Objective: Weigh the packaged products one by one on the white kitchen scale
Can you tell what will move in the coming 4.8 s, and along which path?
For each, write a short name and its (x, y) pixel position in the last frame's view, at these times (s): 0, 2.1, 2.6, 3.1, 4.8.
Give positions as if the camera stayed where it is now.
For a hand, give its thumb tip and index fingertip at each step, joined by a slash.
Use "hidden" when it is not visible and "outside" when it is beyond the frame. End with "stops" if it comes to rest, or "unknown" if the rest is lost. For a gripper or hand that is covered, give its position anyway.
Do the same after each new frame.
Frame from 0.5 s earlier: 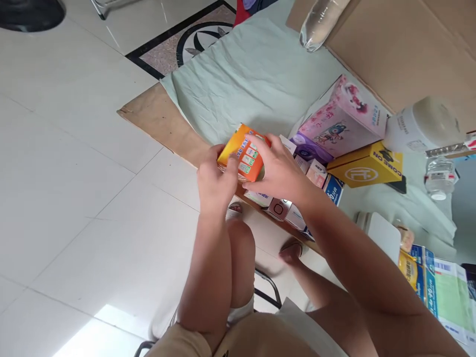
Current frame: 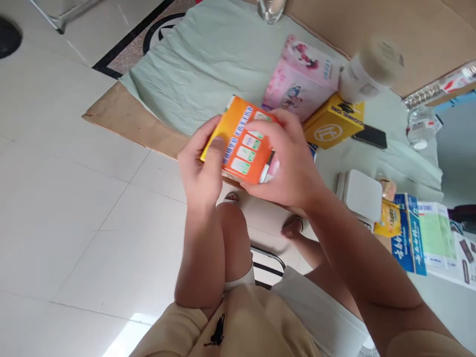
orange and yellow box: (242, 141) outside outside (452, 199) (451, 202)
light green toothpaste box: (233, 173) (233, 173) hidden hidden (227, 144)
left hand: (219, 133)/(230, 123) outside unknown
right hand: (247, 176)/(245, 128) outside outside (473, 246)/(469, 240) (225, 185)/(222, 151)

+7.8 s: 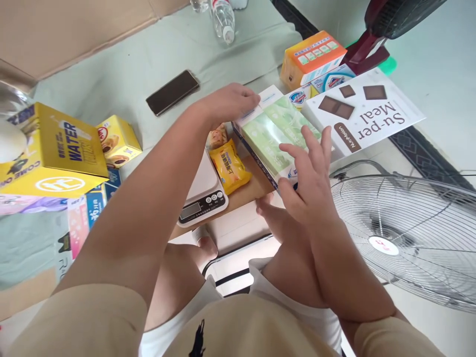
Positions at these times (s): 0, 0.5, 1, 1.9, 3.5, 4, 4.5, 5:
silver and black R&O toothpaste box: (64, 253) (64, 253) (64, 253) (64, 253) (118, 208) (179, 180) (181, 178) (176, 177)
right hand: (281, 177)/(277, 149) (278, 184)/(276, 148) (275, 183)/(270, 147) (113, 268)/(81, 277) unknown

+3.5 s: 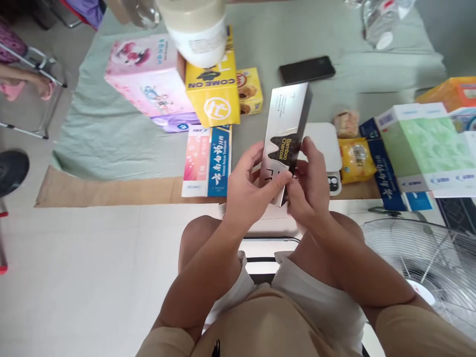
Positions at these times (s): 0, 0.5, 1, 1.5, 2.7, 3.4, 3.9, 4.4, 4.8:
silver and black R&O toothpaste box: (284, 142) (319, 144) (319, 142) (318, 140) (475, 137) (462, 141) stops
pink toothpaste box: (196, 161) (196, 161) (196, 161) (196, 161) (196, 161) (196, 161) (196, 161) (195, 165) (188, 171)
left hand: (292, 172)/(273, 144) (327, 143)/(320, 139) (305, 138)/(303, 142) (325, 152)/(325, 148) outside/(460, 87) outside (171, 147)/(185, 154) (197, 163)/(190, 141) (188, 170)/(189, 147)

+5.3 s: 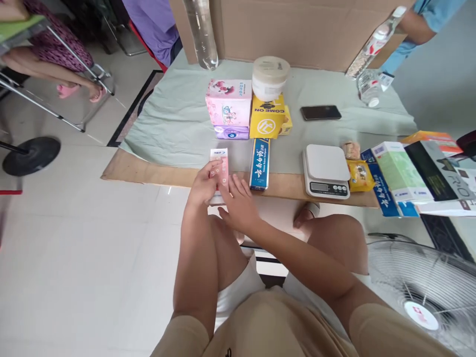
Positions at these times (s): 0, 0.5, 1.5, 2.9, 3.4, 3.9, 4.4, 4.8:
pink toothpaste box: (219, 175) (317, 139) (333, 154) (422, 156) (417, 161) stops
left hand: (218, 175)/(222, 161) (329, 160)/(327, 139) (327, 159)/(318, 155) (430, 171)/(421, 153) (434, 164)/(421, 150) (253, 151)/(253, 148) (263, 167)/(260, 149) (254, 144)/(245, 135)
right hand: (220, 205)/(217, 182) (323, 184)/(306, 177) (347, 171)/(341, 158) (465, 182)/(472, 169) outside (294, 184)/(291, 168) (262, 175)/(260, 160) (275, 164)/(277, 148)

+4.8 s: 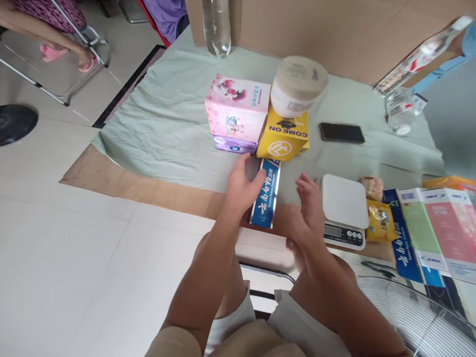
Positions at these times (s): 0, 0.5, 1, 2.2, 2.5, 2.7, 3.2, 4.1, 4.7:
cream Dove jar: (297, 86) (296, 85) (298, 90) (363, 194) (355, 193) (353, 193) (352, 186) (420, 163) (434, 173)
left hand: (263, 170)/(253, 154) (268, 152)/(262, 134) (270, 152)/(267, 122) (368, 212)/(353, 185) (356, 209)/(339, 174) (361, 215)/(348, 175) (368, 206)/(370, 164) (443, 169)/(443, 155) (446, 185)/(453, 172)
right hand: (286, 201)/(292, 181) (288, 107)/(317, 52) (284, 108)/(299, 68) (349, 203)/(374, 183) unknown

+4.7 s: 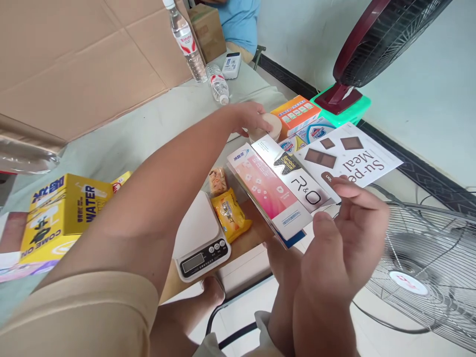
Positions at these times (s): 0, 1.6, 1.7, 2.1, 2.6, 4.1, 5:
yellow COME ON carton: (65, 213) hidden (61, 228) (58, 239) (161, 240) (177, 234) (207, 134)

